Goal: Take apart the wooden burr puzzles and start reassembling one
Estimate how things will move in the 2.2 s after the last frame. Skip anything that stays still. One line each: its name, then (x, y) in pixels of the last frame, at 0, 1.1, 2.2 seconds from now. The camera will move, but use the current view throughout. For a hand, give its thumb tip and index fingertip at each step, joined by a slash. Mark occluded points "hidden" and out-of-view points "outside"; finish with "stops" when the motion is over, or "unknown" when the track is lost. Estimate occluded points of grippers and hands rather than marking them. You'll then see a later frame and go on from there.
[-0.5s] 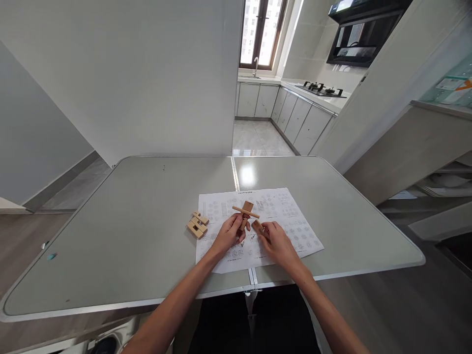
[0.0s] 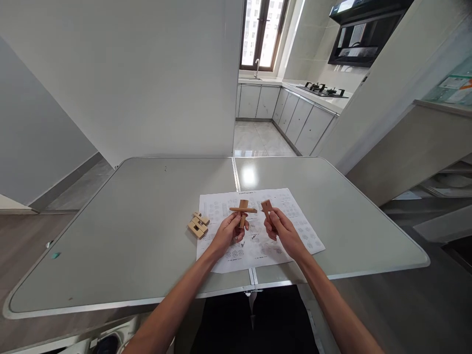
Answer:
cross-shaped wooden puzzle assembly: (243, 210) (244, 211) (253, 214)
flat brown wooden puzzle piece: (268, 211) (253, 215) (254, 213)
left hand: (243, 214)/(247, 218) (241, 214)/(239, 225) (246, 218)/(248, 223)
right hand: (272, 213)/(266, 216) (259, 216)/(256, 214) (259, 218)/(260, 220)

